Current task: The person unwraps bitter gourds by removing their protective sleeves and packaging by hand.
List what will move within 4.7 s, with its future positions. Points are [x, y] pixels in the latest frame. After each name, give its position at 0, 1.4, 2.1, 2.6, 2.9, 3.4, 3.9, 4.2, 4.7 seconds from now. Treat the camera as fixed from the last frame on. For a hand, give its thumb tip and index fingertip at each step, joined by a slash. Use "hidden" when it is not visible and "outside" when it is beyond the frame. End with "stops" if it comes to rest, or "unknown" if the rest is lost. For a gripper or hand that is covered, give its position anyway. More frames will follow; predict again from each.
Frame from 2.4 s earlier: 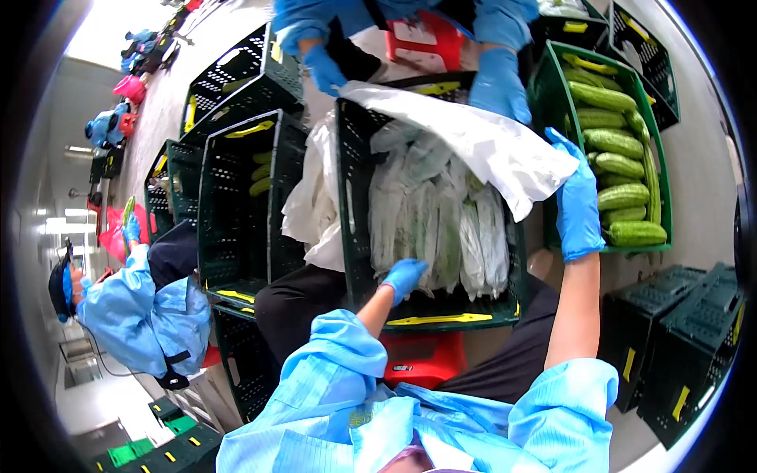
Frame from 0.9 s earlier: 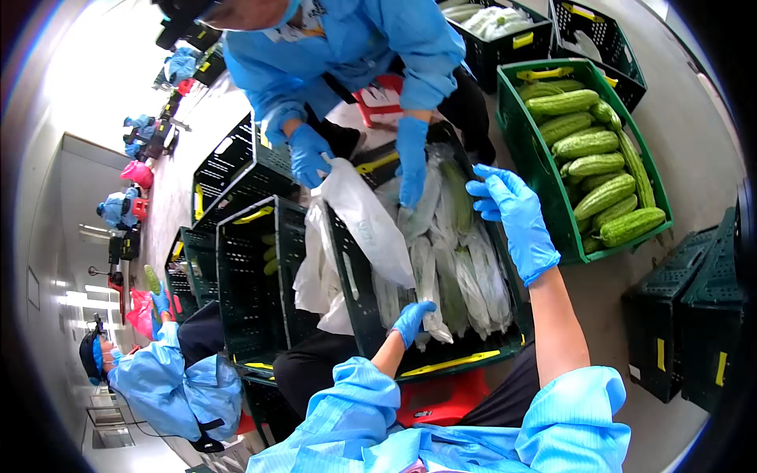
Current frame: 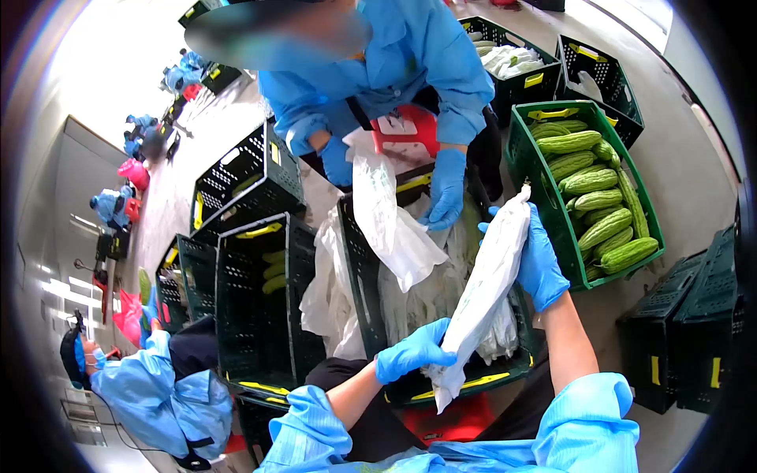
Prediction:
white protective sleeve: [487, 284] [445, 275] [433, 279] [433, 274] [431, 275] [451, 302] [439, 274] [439, 276] [450, 280]
green bitter gourd: [492, 272] [446, 271] [436, 276] [437, 272] [431, 275] [451, 302] [428, 281] [435, 281] [442, 285]
left hand: [458, 361]/[465, 335] [459, 300]/[434, 283] [435, 304]/[412, 277] [431, 301]/[412, 270] [437, 305]/[420, 285] [440, 341]/[437, 321] [437, 309]/[421, 289] [441, 310]/[422, 286] [443, 312]/[426, 288]
right hand: [534, 206]/[500, 207] [460, 230]/[454, 224] [463, 238]/[474, 226] [471, 237]/[468, 239] [469, 240]/[459, 239] [486, 223]/[476, 216] [510, 241]/[486, 249] [505, 213]/[492, 222] [494, 246]/[494, 250]

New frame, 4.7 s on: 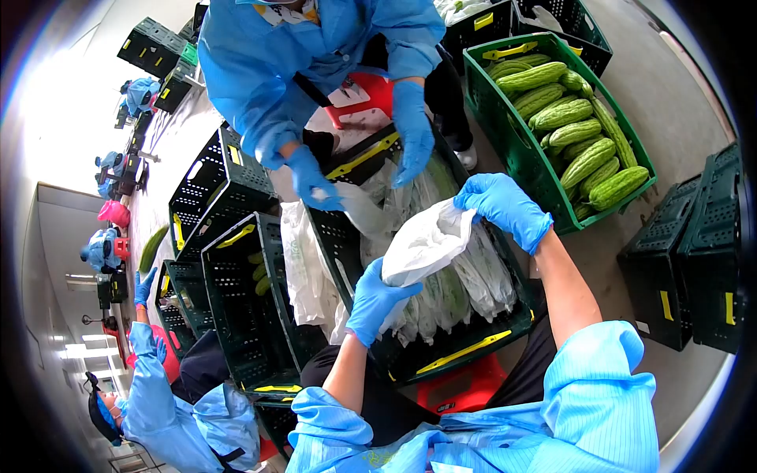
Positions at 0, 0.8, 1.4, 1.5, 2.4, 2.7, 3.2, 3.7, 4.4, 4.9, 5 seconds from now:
white protective sleeve: [420, 248] [416, 251] [418, 255] [419, 260] [464, 240] [473, 237] [474, 232] [421, 264] [276, 308] [305, 272] [305, 272]
green bitter gourd: [414, 254] [411, 256] [414, 258] [416, 262] [459, 232] [468, 226] [475, 214] [467, 199] [433, 227] [405, 233] [395, 241]
left hand: [420, 284]/[399, 260] [423, 284]/[402, 260] [428, 290]/[414, 266] [431, 294]/[421, 272] [415, 277]/[443, 290] [409, 279]/[435, 299] [399, 292]/[412, 302] [358, 323]/[363, 325] [233, 349]/[248, 343] [298, 303]/[274, 291] [325, 294]/[301, 273]
right hand: [460, 203]/[462, 207] [447, 223]/[440, 210] [438, 225]/[428, 216] [435, 219]/[425, 214] [496, 155]/[489, 148] [520, 144]/[511, 134] [541, 139]/[532, 128] [498, 139]/[487, 127] [430, 191]/[422, 178] [423, 198]/[419, 193] [414, 214]/[410, 211]

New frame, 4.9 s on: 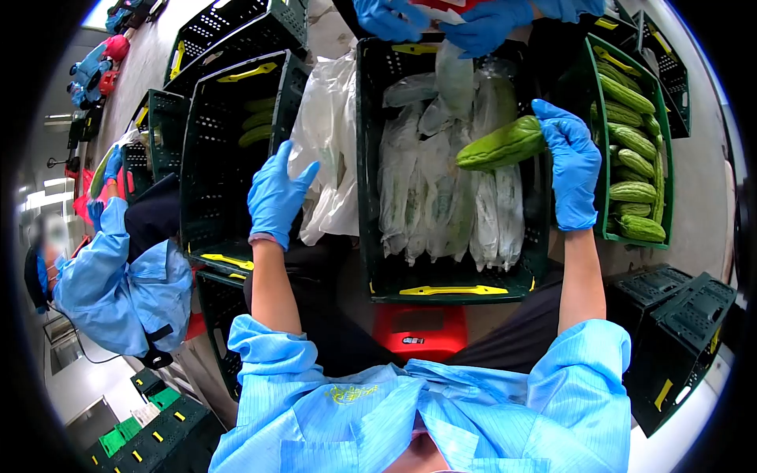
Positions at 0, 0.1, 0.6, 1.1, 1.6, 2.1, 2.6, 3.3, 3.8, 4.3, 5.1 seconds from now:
green bitter gourd: [505, 144] [501, 147] [517, 236] [498, 261] [461, 261] [426, 242] [460, 205] [460, 205] [458, 198] [436, 189] [434, 282]
left hand: [314, 165]/[287, 140] [362, 166]/[343, 128] [529, 225]/[529, 230] [523, 207]/[541, 244] [497, 198]/[521, 238] [456, 254]/[471, 286] [443, 189]/[458, 209] [431, 162]/[441, 166] [427, 150]/[442, 159] [425, 166]/[443, 167] [425, 235]/[449, 243]
right hand: [546, 124]/[546, 117] [539, 133]/[540, 128] [554, 141]/[545, 136] [549, 163]/[557, 169] [519, 223]/[496, 185] [473, 282]/[472, 217] [489, 216]/[472, 228] [478, 220]/[478, 214] [478, 213]/[475, 207] [467, 192]/[452, 196] [488, 162]/[475, 166]

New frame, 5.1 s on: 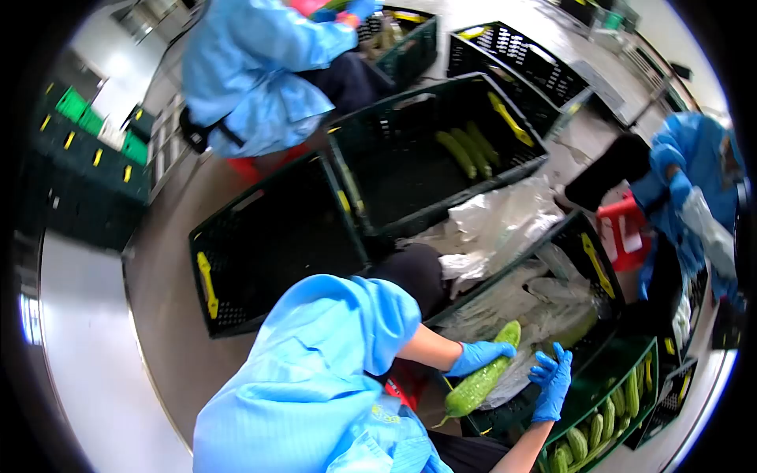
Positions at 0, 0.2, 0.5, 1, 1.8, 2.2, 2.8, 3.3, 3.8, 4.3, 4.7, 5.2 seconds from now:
green bitter gourd: [483, 376] [469, 388] [449, 391] [434, 386] hidden hidden hidden hidden hidden hidden hidden hidden
translucent white plastic sleeve: hidden hidden hidden hidden [510, 366] [510, 366] [510, 366] [516, 361] [502, 368] [504, 362] [512, 364] [534, 404]
green bitter gourd with thin stem: hidden hidden hidden hidden hidden hidden hidden hidden hidden [505, 356] [511, 361] [548, 389]
left hand: [518, 351]/[510, 366] [498, 357]/[501, 376] [460, 365]/[466, 378] [453, 367]/[452, 386] [535, 201]/[552, 222] [546, 180]/[564, 190] [549, 177]/[567, 190] [545, 170]/[563, 181] [541, 166]/[561, 176] [549, 175]/[569, 185] [573, 209]/[583, 224] [564, 372]/[551, 388]
right hand: [570, 353]/[556, 345] [548, 354]/[532, 352] [481, 369]/[466, 370] [463, 376]/[461, 381] [463, 376]/[461, 381] [478, 374]/[470, 371] [493, 360]/[520, 366] [496, 357]/[510, 368] [486, 352]/[500, 368] [505, 359]/[503, 357] [482, 375]/[498, 375] [502, 409]/[538, 422]

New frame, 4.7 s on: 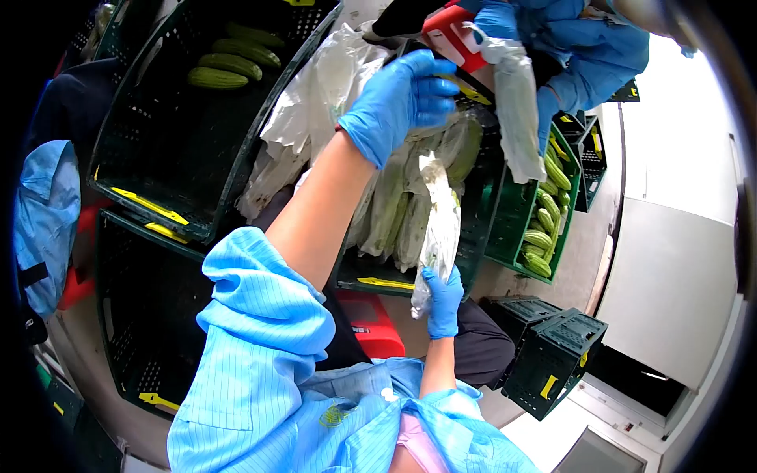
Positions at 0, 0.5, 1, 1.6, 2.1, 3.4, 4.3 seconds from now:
translucent white plastic sleeve: [439, 231] [499, 268] [470, 269] [451, 257] [467, 276] [461, 279] [462, 273]
green bitter gourd with thin stem: [440, 236] [506, 255] [479, 254] [483, 253] [503, 299] [479, 317] [472, 303]
left hand: [432, 57]/[451, 68] [522, 248]/[506, 249] [475, 231]/[479, 243] [473, 234]/[476, 245] [490, 250]/[487, 261] [474, 278]/[462, 273] [472, 282]/[453, 276]
right hand: [426, 270]/[438, 255] [473, 293]/[516, 285] [440, 287]/[468, 263] [479, 244]/[492, 233] [529, 304]/[536, 279] [491, 348]/[505, 330] [501, 294]/[511, 279]

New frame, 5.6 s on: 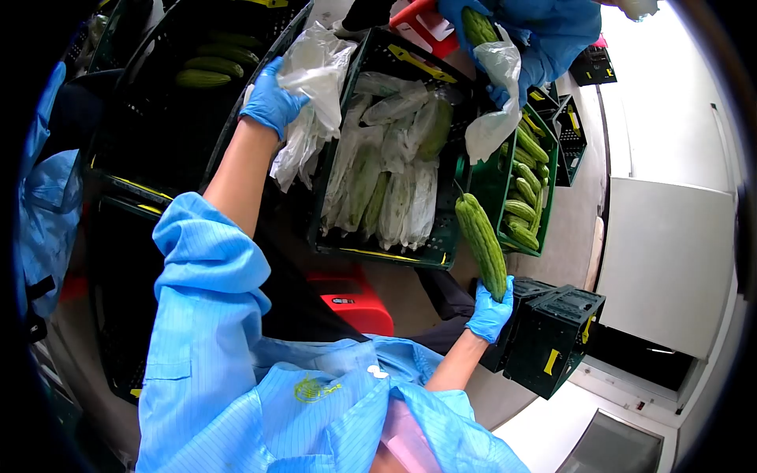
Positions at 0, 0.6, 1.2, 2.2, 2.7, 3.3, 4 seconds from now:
translucent white plastic sleeve: [313, 73] [290, 102] stops
green bitter gourd with thin stem: [481, 244] [444, 254] [432, 258] [428, 257] [439, 270] [431, 273] [438, 268]
left hand: [286, 57]/[297, 58] [421, 181]/[423, 158] [424, 268]/[425, 271] [435, 256]/[426, 270] [430, 284]/[446, 277] [428, 267]/[430, 279] [425, 276]/[427, 278]
right hand: [509, 281]/[508, 273] [496, 273]/[503, 261] [493, 246]/[484, 227] [475, 245]/[481, 225] [488, 250]/[476, 230] [486, 244]/[476, 233] [492, 252]/[485, 234]

